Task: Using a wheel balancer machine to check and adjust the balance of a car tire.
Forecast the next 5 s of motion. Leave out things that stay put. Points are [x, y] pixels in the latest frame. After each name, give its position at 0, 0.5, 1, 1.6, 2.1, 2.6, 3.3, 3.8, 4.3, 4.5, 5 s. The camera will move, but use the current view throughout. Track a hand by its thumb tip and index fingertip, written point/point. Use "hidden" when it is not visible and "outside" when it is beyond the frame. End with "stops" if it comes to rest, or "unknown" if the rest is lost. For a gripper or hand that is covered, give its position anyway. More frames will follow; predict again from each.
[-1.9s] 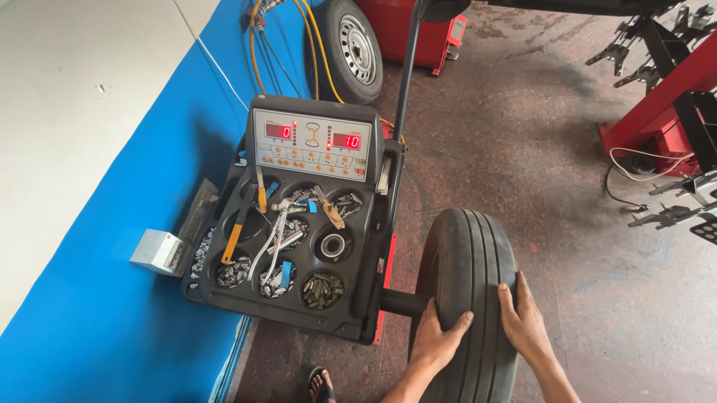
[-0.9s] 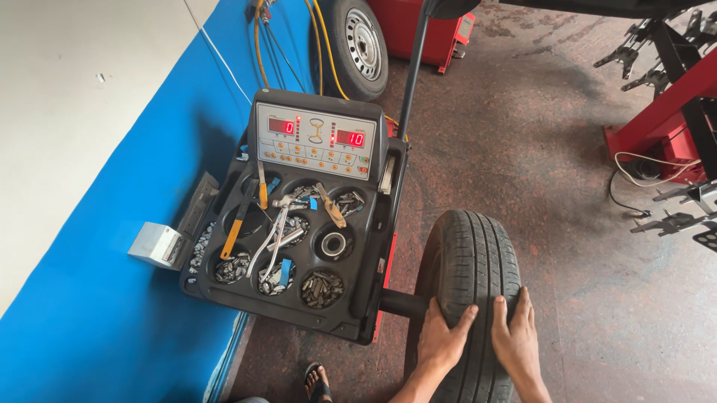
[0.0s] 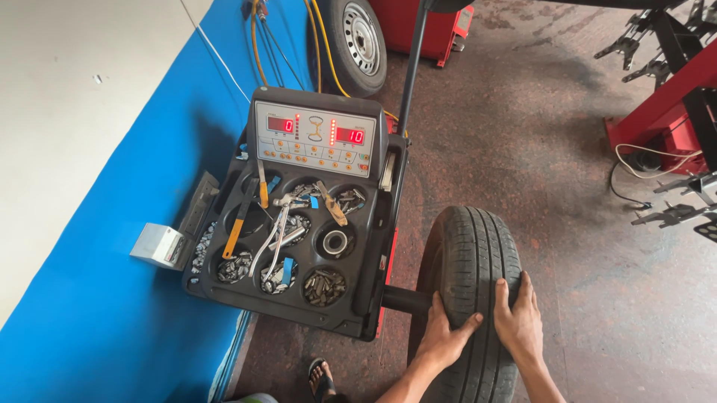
silver wheel weight hammer pliers: [276, 234] [276, 234] [276, 234] [295, 219] [318, 253] [320, 261] [328, 279] [330, 276] [320, 271] [318, 271] [324, 279]
small metal clip-on wheel weight: hidden hidden hidden hidden [195, 221] [274, 235] [300, 260] [310, 266] [295, 263] [299, 267] [305, 276]
left hand: [481, 321]/[432, 296] [405, 323]/[398, 310] [205, 264]/[210, 261] [211, 219]/[210, 215] [201, 220]/[199, 219] [271, 238]/[279, 234] [298, 263]/[307, 257] [306, 268]/[313, 269] [294, 263]/[301, 268] [298, 269]/[306, 270] [304, 280]/[312, 277]
right hand: [501, 281]/[531, 272] [458, 276]/[484, 255] [262, 253]/[267, 260] [266, 244]/[270, 259] [280, 283]/[284, 291] [278, 305]/[299, 306] [300, 318]/[309, 312] [298, 315]/[306, 307] [284, 316]/[293, 305] [284, 314]/[292, 301] [281, 311]/[278, 326]

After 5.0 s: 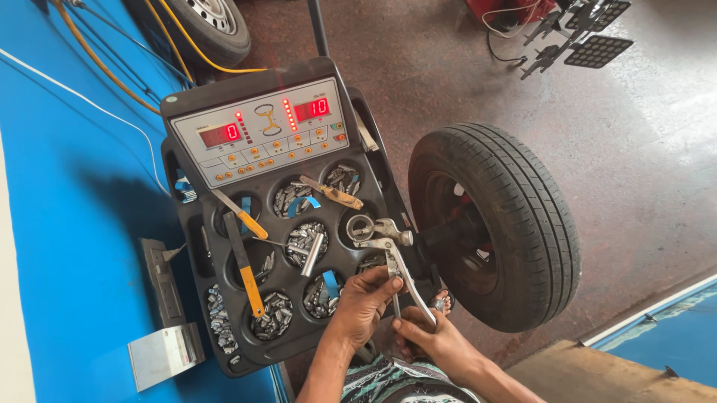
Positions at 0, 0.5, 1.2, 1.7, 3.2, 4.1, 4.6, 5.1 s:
silver wheel weight hammer pliers: [397, 269] [406, 264] [437, 266] [517, 270] [563, 231] [532, 232] stops
small metal clip-on wheel weight: [394, 278] [404, 275] [447, 272] [492, 254] [513, 212] [512, 215] [514, 214] [538, 203]
left hand: [398, 282]/[401, 274] [407, 280]/[408, 269] [448, 277]/[458, 265] [488, 260]/[496, 258] [501, 213]/[497, 215] [498, 210]/[497, 208] [501, 213]/[498, 205] [521, 173]/[518, 168]
right hand: [395, 324]/[400, 338] [401, 317]/[404, 331] [443, 322]/[433, 328] [520, 324]/[501, 295] [576, 253]/[569, 245] [555, 244]/[538, 232] stops

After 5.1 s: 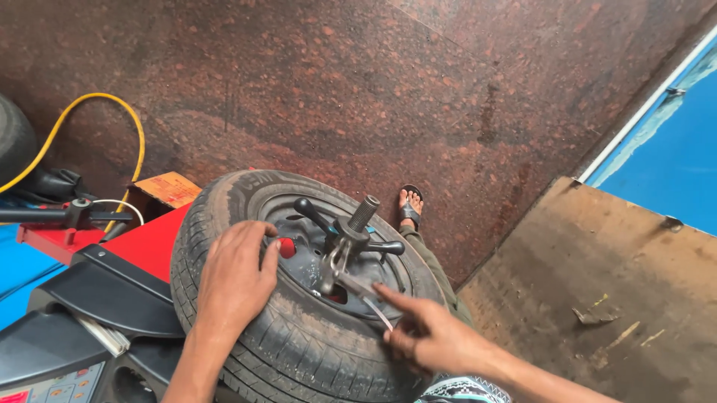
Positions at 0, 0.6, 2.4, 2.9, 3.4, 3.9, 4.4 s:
left hand: [277, 247]/[271, 236] [284, 247]/[279, 243] outside [159, 396]/[138, 398] outside unknown

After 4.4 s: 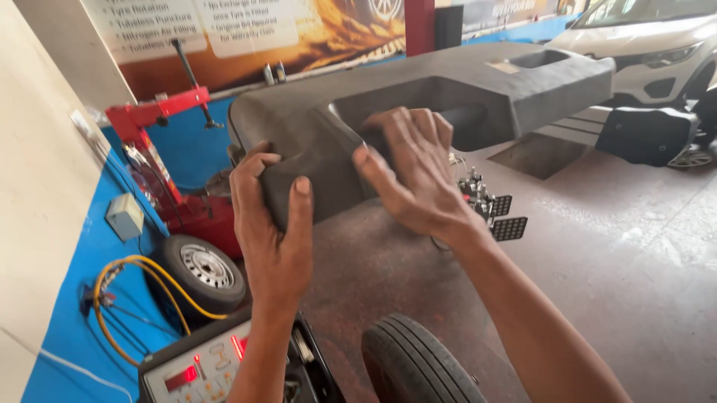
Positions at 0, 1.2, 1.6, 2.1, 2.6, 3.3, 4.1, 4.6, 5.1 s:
dark gray plastic balancer hood: [409, 129] [473, 281] [475, 313] [454, 322] [453, 324] stops
left hand: [304, 184]/[274, 159] outside [330, 311]/[336, 278] outside/[389, 363] outside outside outside outside outside
right hand: [362, 151]/[372, 119] [349, 366]/[379, 254] outside/[408, 335] outside outside outside outside outside outside

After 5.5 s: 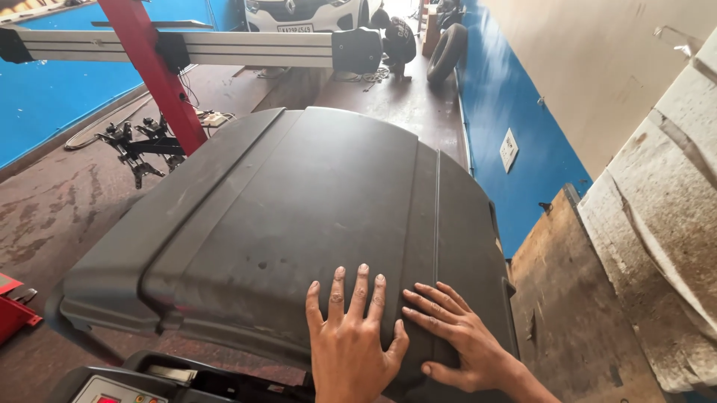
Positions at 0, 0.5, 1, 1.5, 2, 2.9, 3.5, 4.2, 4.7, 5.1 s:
dark gray plastic balancer hood: [308, 241] [308, 241] [308, 241] [308, 241] [308, 241] [308, 241] [308, 241] [308, 241] [319, 273] [336, 258]
left hand: [395, 322]/[378, 279] [395, 323]/[376, 281] [399, 319]/[377, 280] [399, 317]/[378, 285] [398, 313]/[374, 282] [392, 305]/[367, 278] [407, 317]/[374, 291] [453, 363]/[422, 332] outside/[416, 395] [492, 401]/[471, 374]
right hand: [423, 369]/[404, 308] [420, 370]/[402, 309] [423, 369]/[406, 312] [427, 355]/[414, 309] [428, 342]/[417, 304] [438, 320]/[428, 289] [446, 323]/[428, 291] [495, 354]/[481, 320] [518, 369]/[504, 332] [510, 361]/[493, 331]

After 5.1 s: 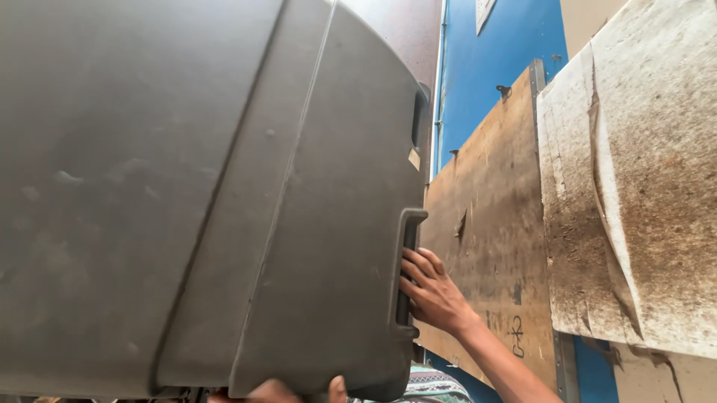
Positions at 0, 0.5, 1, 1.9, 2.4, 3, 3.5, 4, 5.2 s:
black car tire on dark steel rim: hidden hidden [254, 238] [254, 238] [254, 238] [237, 259] [229, 244] [220, 245] [220, 240]
dark gray plastic balancer hood: [218, 196] [191, 187] outside outside outside hidden hidden hidden hidden
black two-handled wing nut: hidden hidden hidden hidden hidden [199, 204] [251, 217] [196, 184] [257, 226]
left hand: [358, 370]/[327, 357] [366, 364]/[343, 333] outside unknown
right hand: [409, 299]/[393, 272] [390, 292]/[366, 271] [13, 170]/outside unknown

